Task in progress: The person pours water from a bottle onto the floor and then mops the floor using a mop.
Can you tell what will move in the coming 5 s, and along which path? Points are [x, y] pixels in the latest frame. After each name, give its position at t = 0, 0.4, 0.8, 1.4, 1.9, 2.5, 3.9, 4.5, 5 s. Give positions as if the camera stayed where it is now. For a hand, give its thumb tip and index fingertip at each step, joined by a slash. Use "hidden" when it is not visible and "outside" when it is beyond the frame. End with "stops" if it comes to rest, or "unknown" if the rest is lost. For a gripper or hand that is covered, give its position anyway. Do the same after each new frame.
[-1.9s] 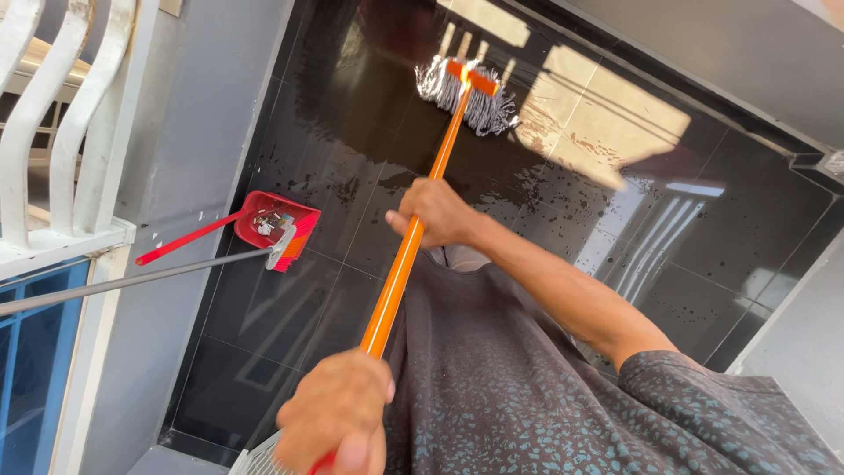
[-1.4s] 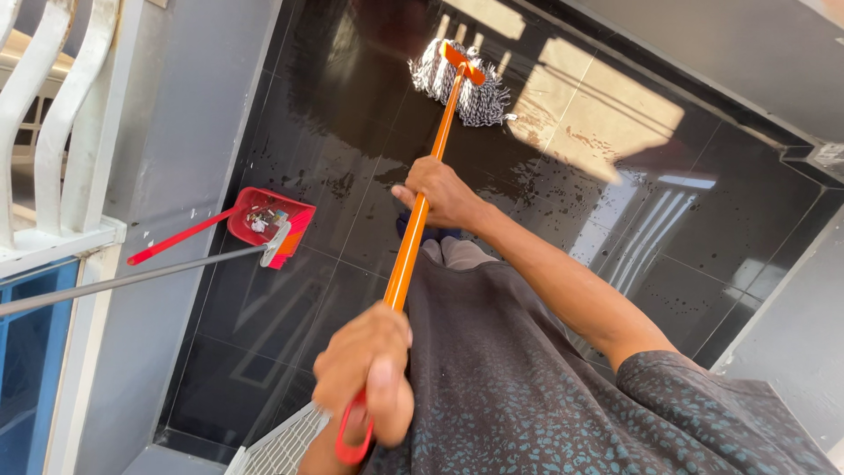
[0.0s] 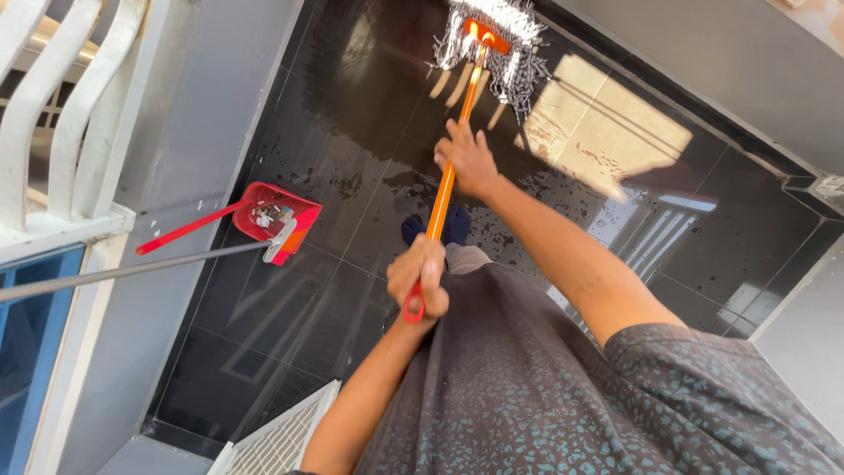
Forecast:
string mop with orange handle: [466, 113] [482, 120] [414, 182] [447, 129] [419, 166] [392, 223] [422, 204] [460, 171] [458, 183]
left hand: [432, 259]/[439, 265] [471, 259]/[470, 273] [410, 349]/[407, 361] [415, 270]/[422, 269] [397, 322]/[392, 341] [332, 415]/[331, 426] [340, 386]/[336, 394] [401, 312]/[402, 317] [390, 381]/[377, 390]
right hand: [438, 161]/[441, 154] [457, 161]/[469, 157] [389, 222]/[405, 226] [430, 183]/[432, 157] [394, 222]/[406, 208] [367, 261]/[389, 261] [391, 236]/[401, 240] [430, 204]/[428, 209] [432, 187]/[451, 211]

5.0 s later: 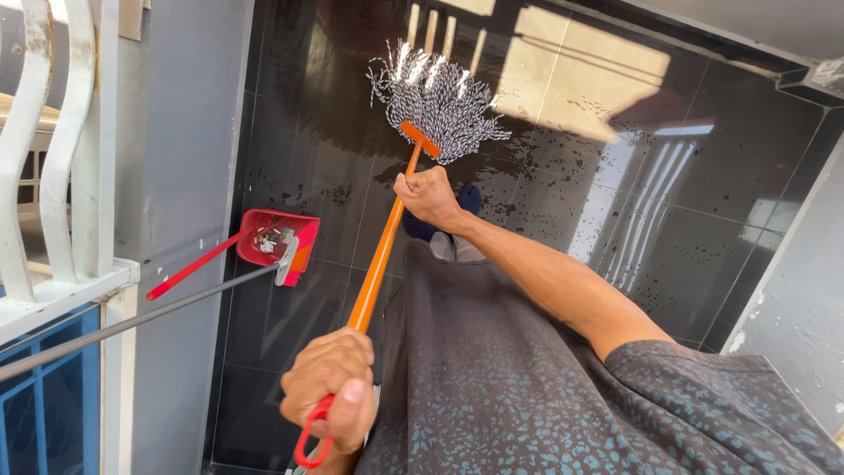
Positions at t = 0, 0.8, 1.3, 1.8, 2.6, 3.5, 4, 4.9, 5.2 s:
string mop with orange handle: [410, 168] [405, 196] [470, 134] [420, 183] [472, 214] [423, 207] [532, 218] [385, 218] [403, 216]
left hand: [362, 384]/[355, 396] [355, 384]/[346, 395] [441, 298]/[441, 302] [427, 347]/[419, 369] [430, 361]/[405, 369] [503, 382]/[471, 397] [478, 318]/[453, 322] [507, 379]/[482, 386] [475, 416]/[443, 420]
right hand: [396, 177]/[423, 196] [375, 234]/[395, 241] [452, 175]/[453, 173] [407, 222]/[410, 232] [457, 238]/[465, 237] [400, 241]/[413, 233] [490, 237]/[498, 237] [384, 236]/[387, 244] [391, 237]/[401, 242]

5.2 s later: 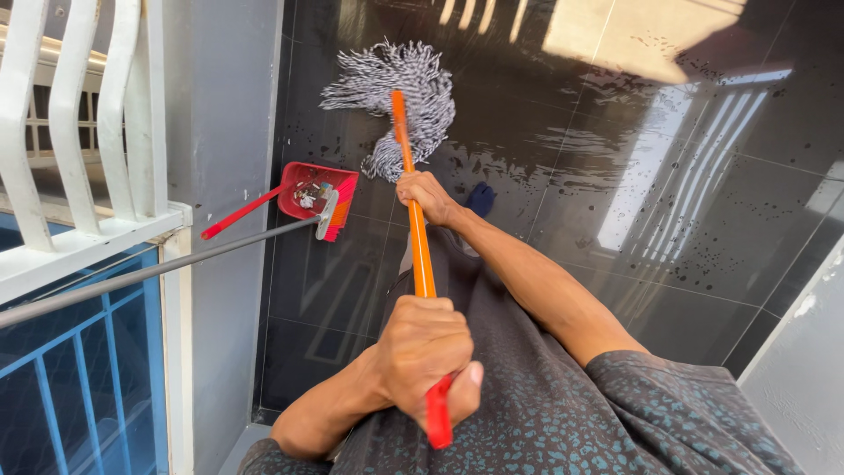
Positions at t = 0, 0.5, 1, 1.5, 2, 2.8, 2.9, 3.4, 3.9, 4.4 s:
string mop with orange handle: [409, 165] [536, 177] [545, 152] [416, 159] [512, 159] [504, 128] [479, 132] [435, 151] [550, 166] [579, 150]
left hand: [471, 370]/[434, 372] [463, 290]/[437, 294] [501, 277]/[469, 278] [525, 326]/[487, 340] [459, 293]/[431, 302] [523, 278]/[490, 287] [530, 284]/[495, 298] [503, 319]/[473, 323] [501, 267]/[479, 274] [551, 260]/[522, 260]
right hand: [406, 192]/[417, 198] [496, 201]/[503, 201] [514, 171]/[504, 170] [413, 178]/[404, 185] [471, 191]/[478, 187] [468, 166]/[464, 160] [452, 163]/[441, 177] [419, 189]/[425, 195] [509, 191]/[510, 200] [547, 173]/[541, 178]

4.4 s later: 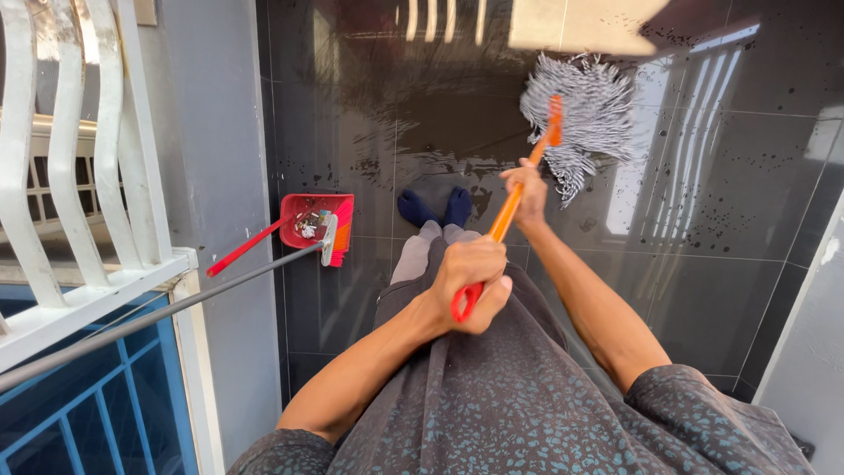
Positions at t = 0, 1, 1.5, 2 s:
string mop with orange handle: [535, 156] [342, 196] [379, 178] [399, 156]
left hand: [505, 282]/[477, 286] [476, 278]/[458, 289] [397, 344]/[361, 358] [392, 315]/[362, 327]
right hand: [519, 176]/[514, 182] [367, 202]/[356, 217] [365, 211]/[376, 224] [375, 189]/[385, 204]

